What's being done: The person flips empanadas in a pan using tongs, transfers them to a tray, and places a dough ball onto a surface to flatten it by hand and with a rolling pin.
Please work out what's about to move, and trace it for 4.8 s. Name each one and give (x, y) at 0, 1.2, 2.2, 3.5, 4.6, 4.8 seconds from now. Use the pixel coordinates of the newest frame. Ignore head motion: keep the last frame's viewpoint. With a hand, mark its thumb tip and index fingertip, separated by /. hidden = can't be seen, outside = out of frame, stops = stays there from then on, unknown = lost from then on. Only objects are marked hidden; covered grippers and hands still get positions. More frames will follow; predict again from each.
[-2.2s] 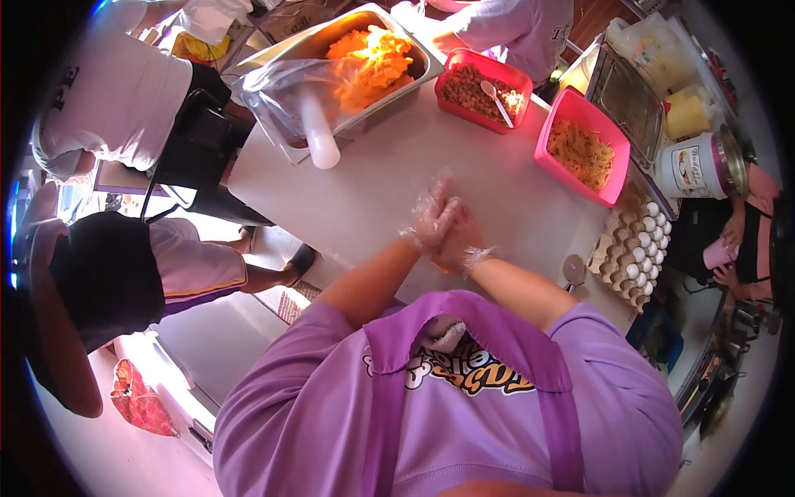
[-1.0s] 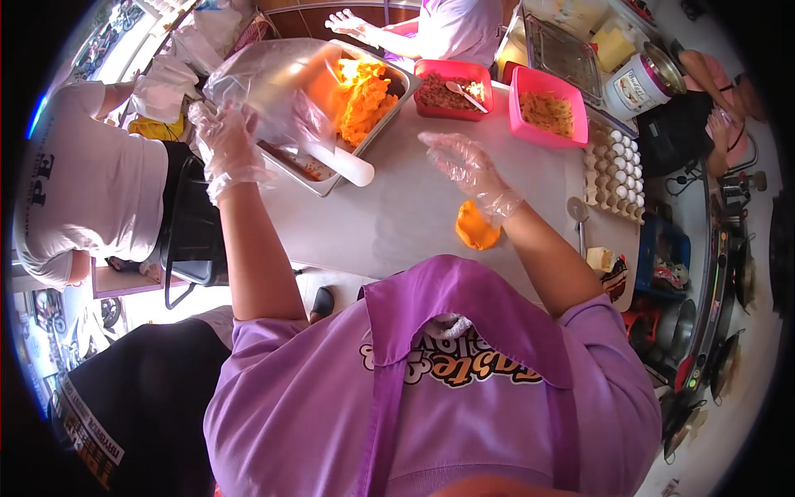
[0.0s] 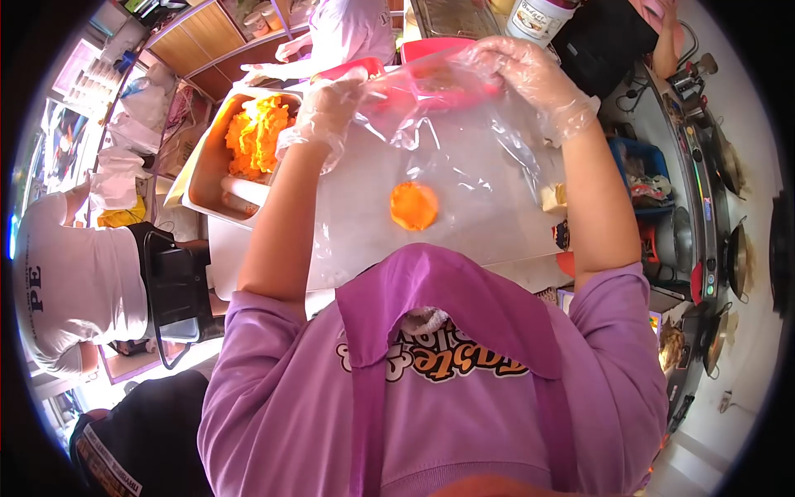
clear plastic sheet: (435, 137) (419, 154) (421, 184) (410, 182) (407, 194) (407, 197)
left hand: (361, 92)/(358, 80) (367, 160)/(374, 139) (317, 211)/(321, 212) (408, 222)/(398, 187) (406, 219)/(395, 187) (405, 218)/(392, 188)
right hand: (482, 58)/(467, 57) (496, 109)/(486, 88) (482, 99)/(488, 78) (415, 192)/(412, 168) (328, 114)/(340, 92) (333, 115)/(339, 94)

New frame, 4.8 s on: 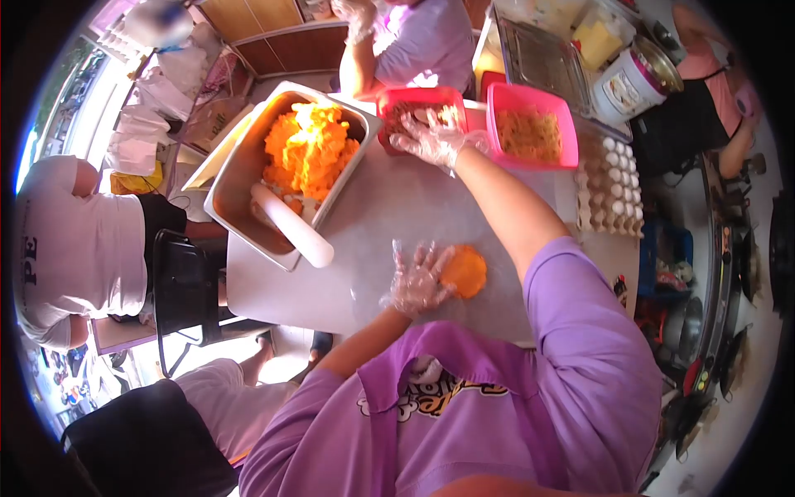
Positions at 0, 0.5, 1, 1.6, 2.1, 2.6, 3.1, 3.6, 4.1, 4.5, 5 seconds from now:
white rolling pin: (292, 226) (292, 226) (292, 226) (292, 226) (292, 226) (256, 250) (356, 252) (466, 196) (490, 267) (490, 267) (473, 261)
left hand: (453, 285)/(446, 249) (437, 281)/(431, 272) (423, 261)/(403, 234) (425, 228)/(404, 206) (369, 218)/(361, 185) (242, 271)/(212, 244) (348, 375)/(265, 311) (478, 318)/(489, 290) (484, 331)/(491, 303) (487, 323)/(492, 297) (484, 324)/(490, 300)
right hand: (399, 149)/(407, 121) (457, 292)/(463, 253) (598, 316)/(619, 306) (613, 307)/(620, 302) (524, 228)/(522, 211) (448, 246)/(440, 232) (446, 153)/(398, 155) (467, 240)/(450, 192) (446, 309)/(425, 294) (439, 297)/(418, 283) (413, 262)/(404, 235)

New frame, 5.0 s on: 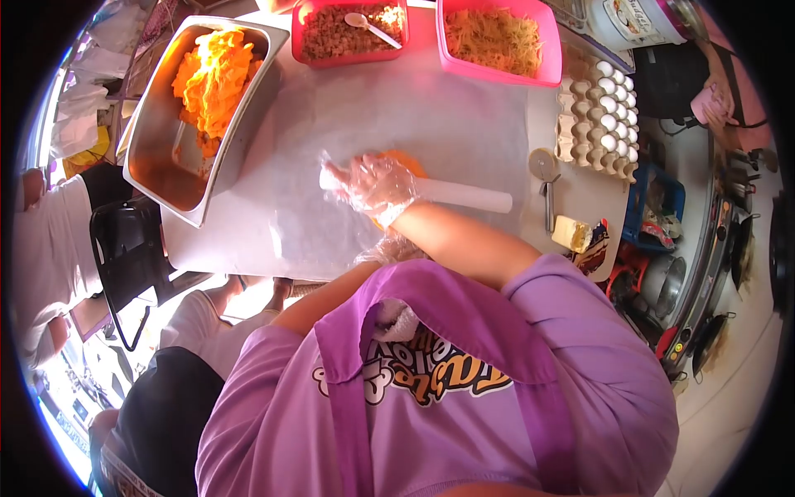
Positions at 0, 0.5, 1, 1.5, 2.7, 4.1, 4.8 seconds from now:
white rolling pin: (416, 190) (439, 189) (439, 196) (431, 194) (435, 177) (433, 170) (416, 163)
left hand: (432, 263)/(441, 234) (431, 270)/(442, 241) (359, 260)/(366, 232) (375, 267)/(398, 247) (337, 199)/(338, 187) (365, 167)/(369, 141) (375, 247)/(378, 213)
right hand: (339, 195)/(328, 163) (370, 206)/(372, 185) (364, 217)/(344, 198) (356, 191)/(339, 175) (348, 192)/(355, 179) (381, 236)/(382, 228) (396, 215)/(429, 184)

